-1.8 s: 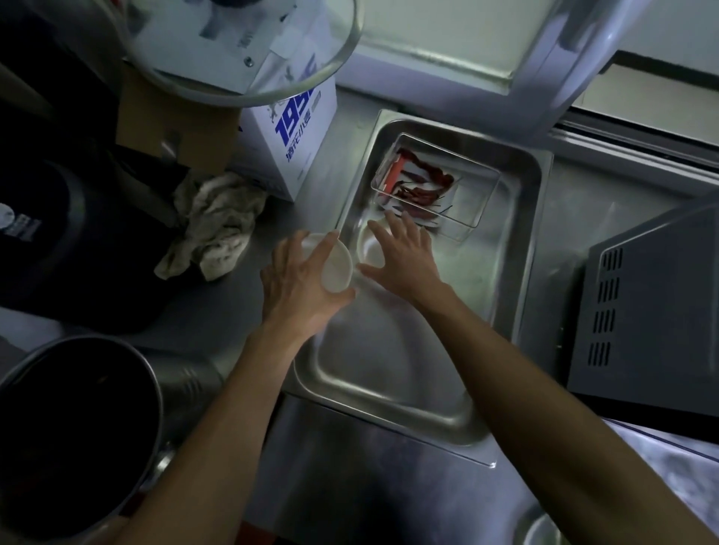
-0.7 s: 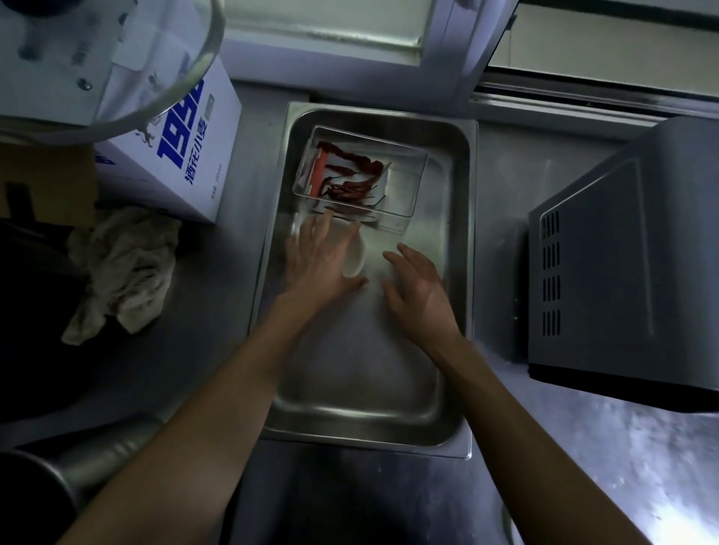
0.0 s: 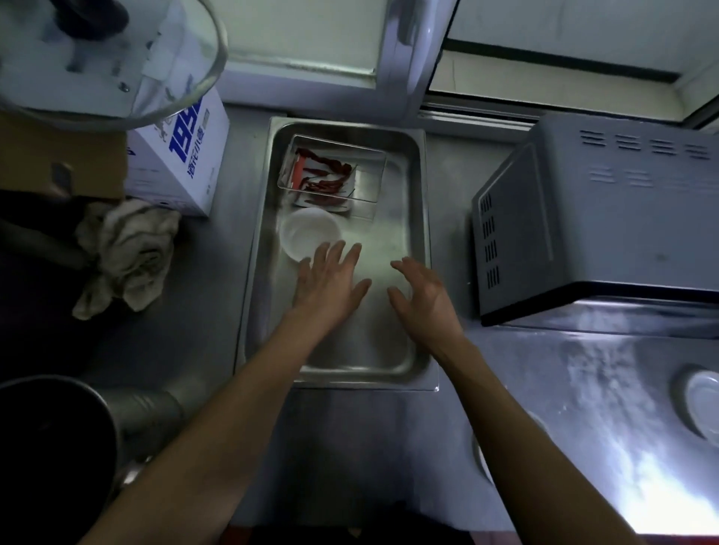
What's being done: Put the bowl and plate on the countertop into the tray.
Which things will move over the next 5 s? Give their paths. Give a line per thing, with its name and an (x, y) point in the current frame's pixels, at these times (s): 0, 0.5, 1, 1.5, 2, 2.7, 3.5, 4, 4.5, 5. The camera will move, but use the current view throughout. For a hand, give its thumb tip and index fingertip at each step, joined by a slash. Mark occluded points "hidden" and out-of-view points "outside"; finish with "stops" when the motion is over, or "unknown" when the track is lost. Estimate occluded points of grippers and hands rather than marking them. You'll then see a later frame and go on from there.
left hand: (367, 280)/(354, 243) (483, 363)/(477, 321) (700, 518)/(701, 464) outside outside outside outside outside outside outside
right hand: (391, 292)/(394, 264) (518, 390)/(518, 361) outside outside outside outside outside outside outside outside

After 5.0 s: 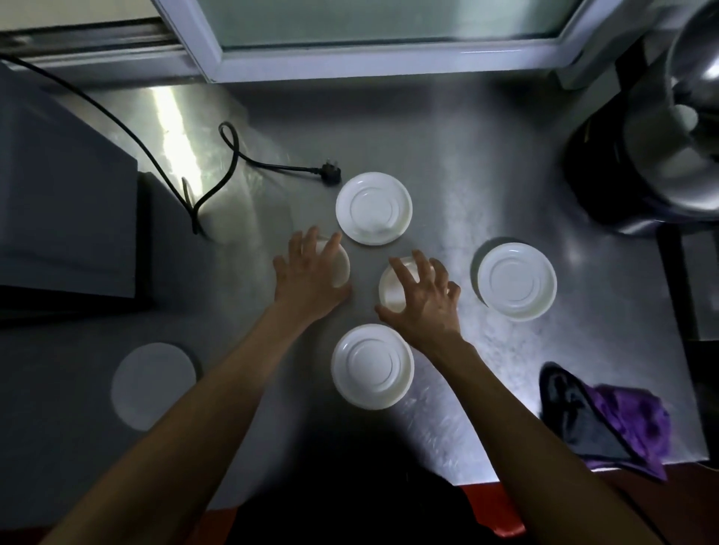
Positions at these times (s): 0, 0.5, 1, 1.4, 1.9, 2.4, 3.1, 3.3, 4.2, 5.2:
small white bowl: (320, 264) (312, 284) (247, 354) (129, 468) outside outside outside outside outside outside
small white bowl: (408, 285) (399, 289) (336, 330) (225, 414) outside outside outside outside outside outside
left hand: (348, 288)/(333, 237) (344, 305)/(330, 253) (288, 365)/(258, 314) (172, 469)/(130, 422) outside outside outside outside outside outside
right hand: (373, 307)/(395, 256) (364, 314)/(385, 258) (306, 362)/(313, 301) (203, 455)/(192, 391) outside outside outside outside outside outside

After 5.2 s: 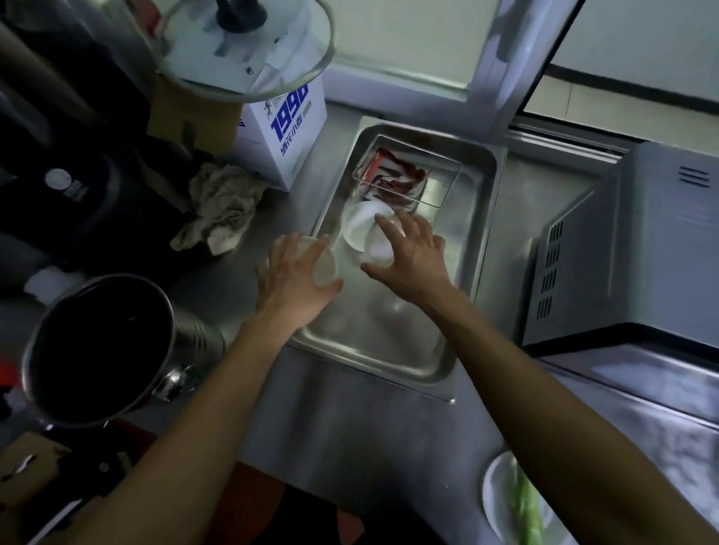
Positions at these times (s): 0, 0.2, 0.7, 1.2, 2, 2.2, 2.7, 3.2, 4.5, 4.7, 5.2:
small white bowl: (308, 264) (303, 248) (306, 240) (328, 225) (373, 219) (376, 215) (370, 224) stops
small white bowl: (391, 240) (373, 224) (364, 220) (371, 227) hidden hidden hidden hidden hidden hidden hidden
left hand: (341, 280)/(324, 234) (334, 265)/(319, 222) (334, 256)/(319, 216) (359, 246)/(349, 201) (400, 248)/(400, 209) (400, 244)/(400, 205) (393, 276)/(391, 239) (419, 353)/(425, 309) outside outside outside
right hand: (364, 267)/(382, 214) (352, 249)/(365, 198) (345, 247)/(352, 199) (377, 239)/(386, 203) (425, 256)/(440, 219) (420, 258)/(433, 221) (432, 285)/(442, 251) (457, 378)/(470, 343) outside outside outside

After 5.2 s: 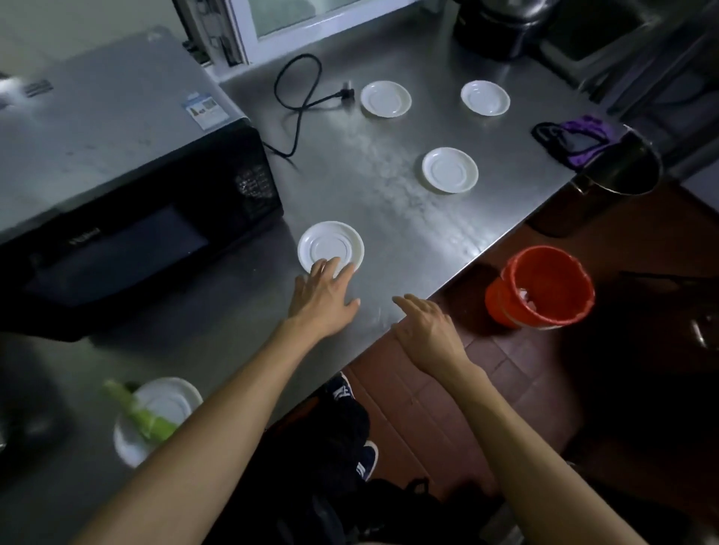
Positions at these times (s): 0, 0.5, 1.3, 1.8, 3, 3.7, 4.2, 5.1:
small white plate: (330, 249) (332, 247) (372, 208) (398, 192) (332, 313) outside outside outside
small white plate: (449, 170) (449, 170) (449, 170) (449, 168) (387, 244) (238, 463) (82, 490) outside
left hand: (356, 299)/(350, 263) (361, 264)/(343, 219) (405, 221)/(380, 183) (430, 201)/(405, 168) (375, 311)/(324, 276) outside outside outside
right hand: (399, 326)/(396, 297) (387, 264)/(384, 244) (431, 191)/(423, 176) (434, 188)/(431, 150) (386, 285)/(357, 231) (268, 513)/(188, 467) (112, 541)/(26, 496) outside

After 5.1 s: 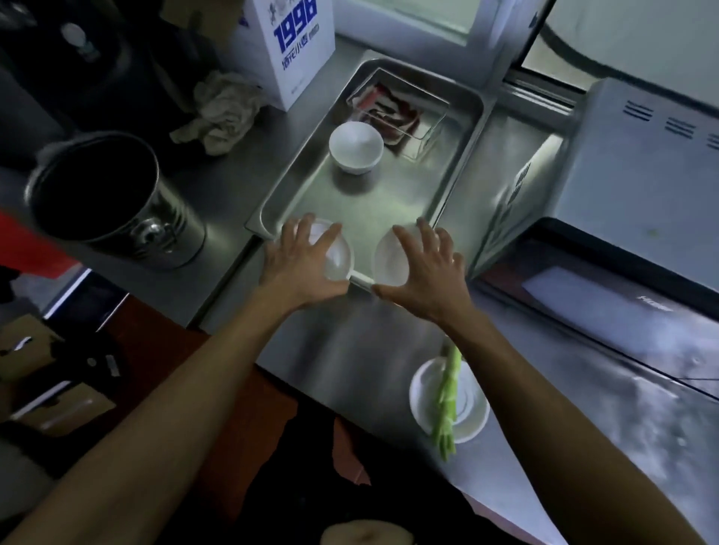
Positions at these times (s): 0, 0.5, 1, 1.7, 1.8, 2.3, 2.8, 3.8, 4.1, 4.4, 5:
small white plate: (316, 254) (300, 202) (301, 200) (347, 207) (357, 215) (366, 227) (368, 223) (363, 226) (363, 226) (363, 226) hidden
small white plate: (409, 260) (373, 210) (360, 219) (363, 221) (363, 221) hidden hidden hidden hidden hidden hidden
left hand: (347, 284)/(335, 222) (326, 225)/(323, 170) (326, 224)/(324, 174) (362, 235)/(371, 180) (373, 241)/(382, 188) (380, 254)/(390, 207) (383, 248)/(392, 205) (408, 325)/(420, 289) (514, 460)/(539, 411) outside outside
right hand: (375, 290)/(399, 227) (341, 235)/(375, 186) (325, 238)/(356, 196) (389, 224)/(410, 197) (395, 232)/(416, 203) (399, 250)/(423, 223) (395, 257)/(418, 231) (449, 374)/(474, 348) (548, 534)/(588, 508) outside outside

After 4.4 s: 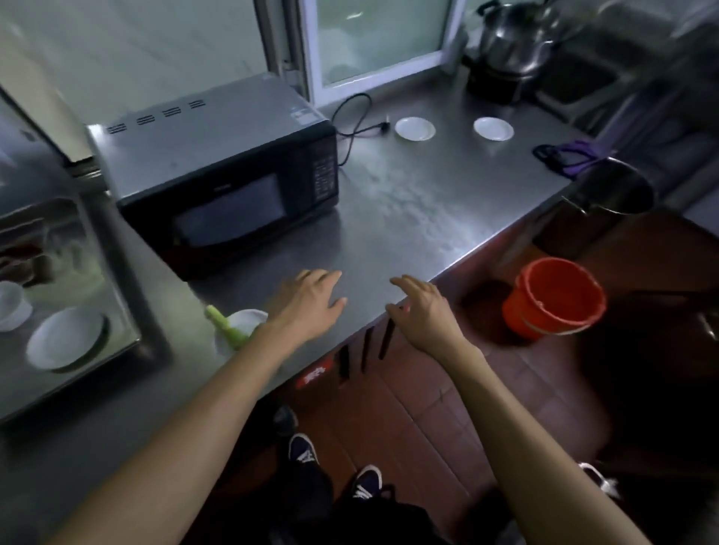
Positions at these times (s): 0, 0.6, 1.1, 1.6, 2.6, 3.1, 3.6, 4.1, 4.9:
small white plate: (493, 128) (493, 128) (493, 128) (493, 128) (493, 128) (493, 128) (491, 128) (475, 123) (452, 123)
left hand: (344, 293)/(337, 265) (419, 237)/(415, 217) (459, 206)/(458, 191) (526, 187)/(522, 173) (482, 145)/(471, 138) (472, 141)/(460, 135) (469, 132)/(457, 128) (452, 125)/(440, 120) (438, 133)/(414, 117)
right hand: (390, 306)/(393, 281) (456, 268)/(460, 246) (494, 228)/(498, 208) (578, 205)/(580, 190) (521, 141)/(517, 131) (498, 139)/(495, 124) (483, 140)/(479, 120) (469, 134)/(463, 113) (447, 133)/(441, 115)

